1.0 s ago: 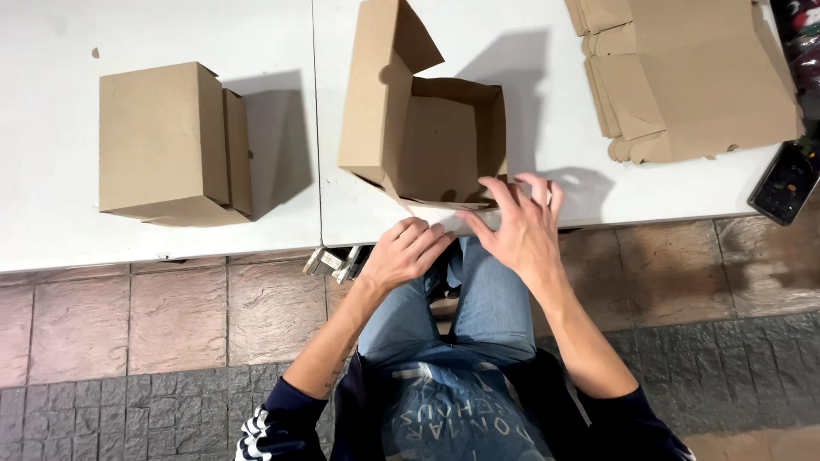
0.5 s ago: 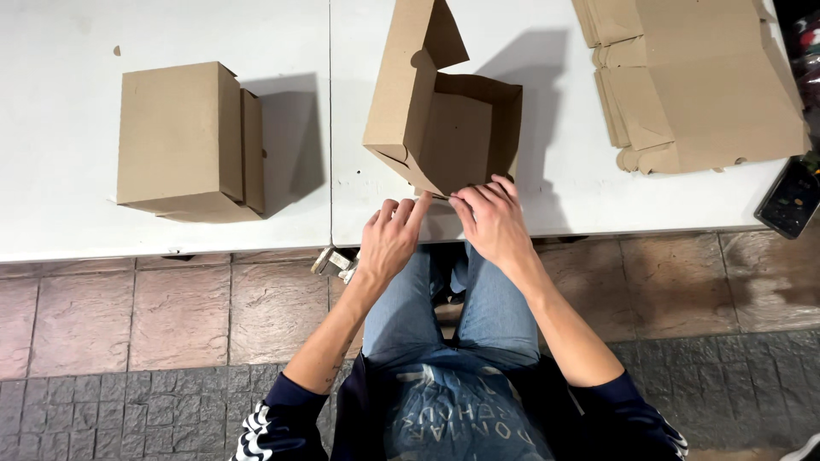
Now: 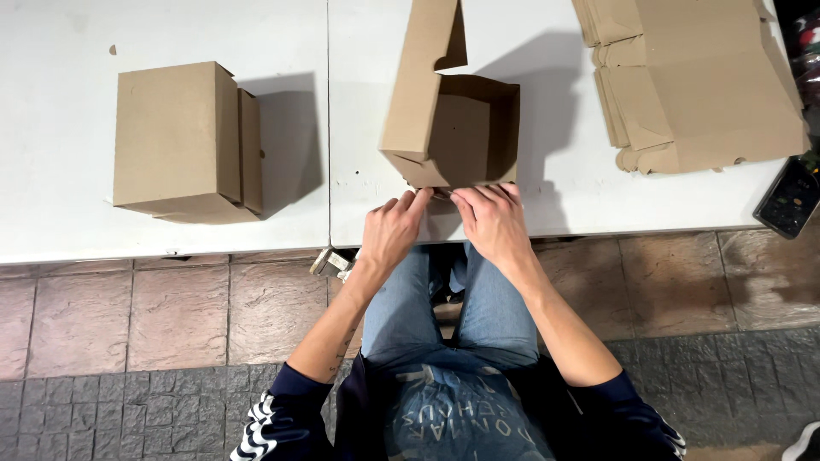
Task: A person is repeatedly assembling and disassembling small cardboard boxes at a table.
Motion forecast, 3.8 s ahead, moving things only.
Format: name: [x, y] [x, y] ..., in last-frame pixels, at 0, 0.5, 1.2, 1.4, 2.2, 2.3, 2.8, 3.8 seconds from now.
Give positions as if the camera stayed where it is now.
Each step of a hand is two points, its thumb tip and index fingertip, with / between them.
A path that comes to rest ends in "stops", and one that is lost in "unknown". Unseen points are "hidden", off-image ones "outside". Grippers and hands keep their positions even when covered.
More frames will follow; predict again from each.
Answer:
brown cardboard clamshell box: [448, 109] [430, 116] [440, 111] [437, 118] [433, 120] [432, 121] [436, 120] [431, 141]
left hand: [412, 203]/[424, 197] [407, 186]/[384, 165] [422, 207]/[424, 199] [400, 209]/[397, 200] [365, 214]/[365, 212] [361, 217]/[358, 211] [424, 197]/[418, 194] [413, 208]/[420, 199]
right hand: [456, 198]/[456, 199] [451, 220]/[441, 203] [455, 212]/[445, 204] [436, 215]/[423, 213] [413, 207]/[403, 202] [417, 212]/[401, 209] [457, 197]/[449, 196] [517, 226]/[528, 220]

